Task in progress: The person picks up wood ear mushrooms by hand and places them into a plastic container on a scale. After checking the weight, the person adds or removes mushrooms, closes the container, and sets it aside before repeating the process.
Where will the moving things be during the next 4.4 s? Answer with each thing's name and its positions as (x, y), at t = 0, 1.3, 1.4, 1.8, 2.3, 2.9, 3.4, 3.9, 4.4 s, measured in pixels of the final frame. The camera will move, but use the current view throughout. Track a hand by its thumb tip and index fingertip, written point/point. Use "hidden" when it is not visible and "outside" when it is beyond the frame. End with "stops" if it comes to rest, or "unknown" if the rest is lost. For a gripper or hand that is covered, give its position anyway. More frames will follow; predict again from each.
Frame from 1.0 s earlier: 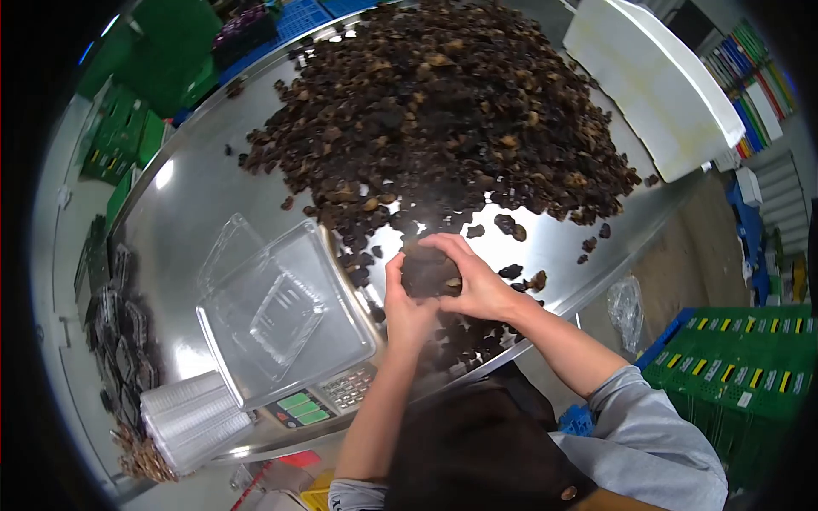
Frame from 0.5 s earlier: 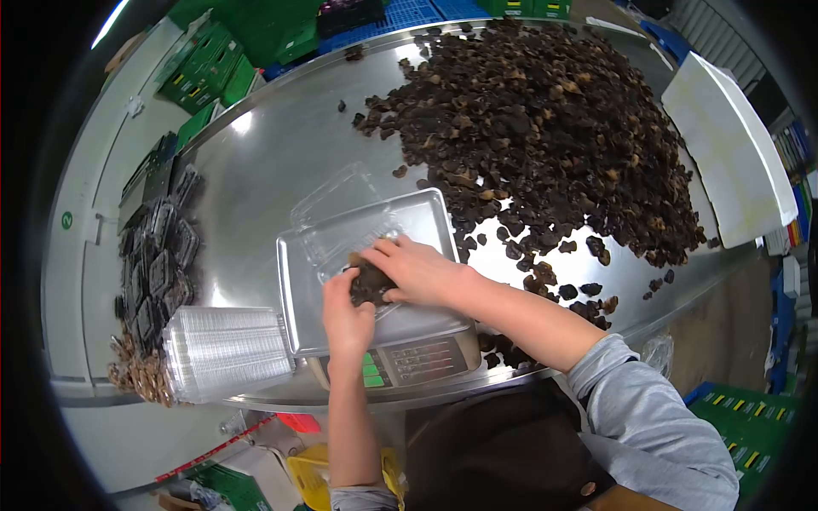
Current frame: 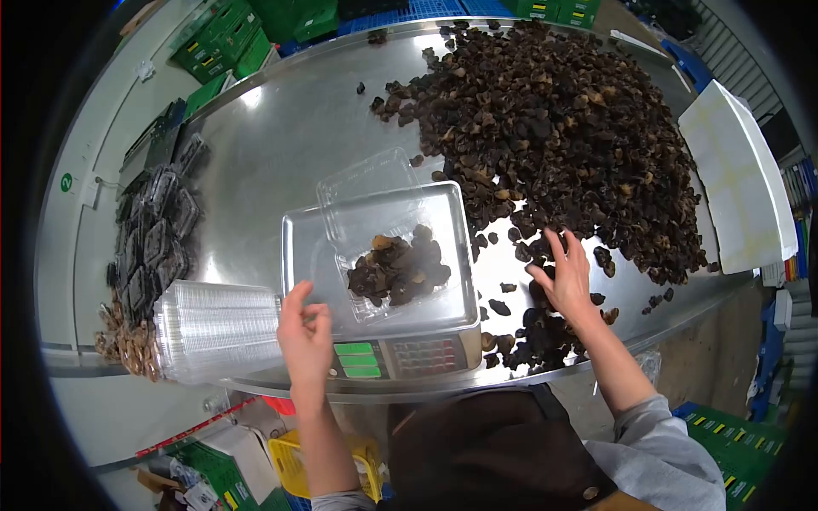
clear plastic clamshell container: (390, 266) (390, 266) (390, 266) (390, 266) (390, 266) (390, 266) (392, 272) (264, 236) hidden
large handful of wood ear mushrooms: (396, 268) (396, 268) (396, 268) (396, 268) (396, 268) (396, 268) (390, 271) (259, 239) hidden
small handful of wood ear mushrooms: (524, 222) (525, 226) (526, 224) (519, 230) (402, 249) (413, 247) (408, 248) (275, 223) hidden
left hand: (325, 313)/(310, 281) (357, 276)/(345, 250) (334, 282)/(326, 257) (273, 313)/(279, 295) (317, 292)/(317, 273) (313, 315)/(325, 312) (349, 316)/(354, 312) (214, 287)/(209, 288) (186, 332)/(180, 337)
right hand: (529, 272)/(543, 233) (518, 249)/(518, 235) (522, 241)/(523, 234) (517, 237)/(518, 225) (403, 266)/(390, 243) (457, 204)/(459, 184) (450, 264)/(450, 244) (465, 266)/(455, 250) (512, 268)/(510, 261)

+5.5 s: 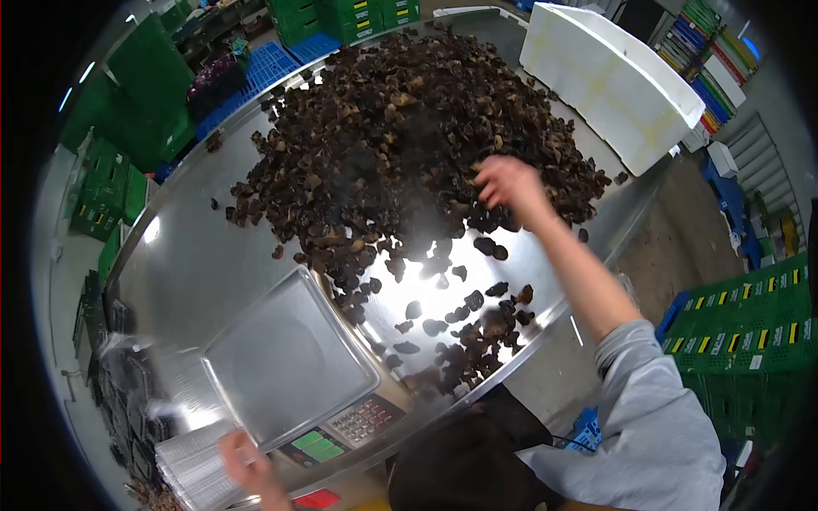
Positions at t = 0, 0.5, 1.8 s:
clear plastic clamshell container: (166, 390) (291, 367) (302, 371)
loose bunch of wood ear mushrooms: (279, 215) (280, 213) (415, 277)
left hand: (241, 444)/(234, 438) (313, 411)/(296, 397) (448, 356)/(422, 321)
right hand: (493, 166)/(484, 167) (291, 237)/(274, 222) (436, 309)/(426, 284)

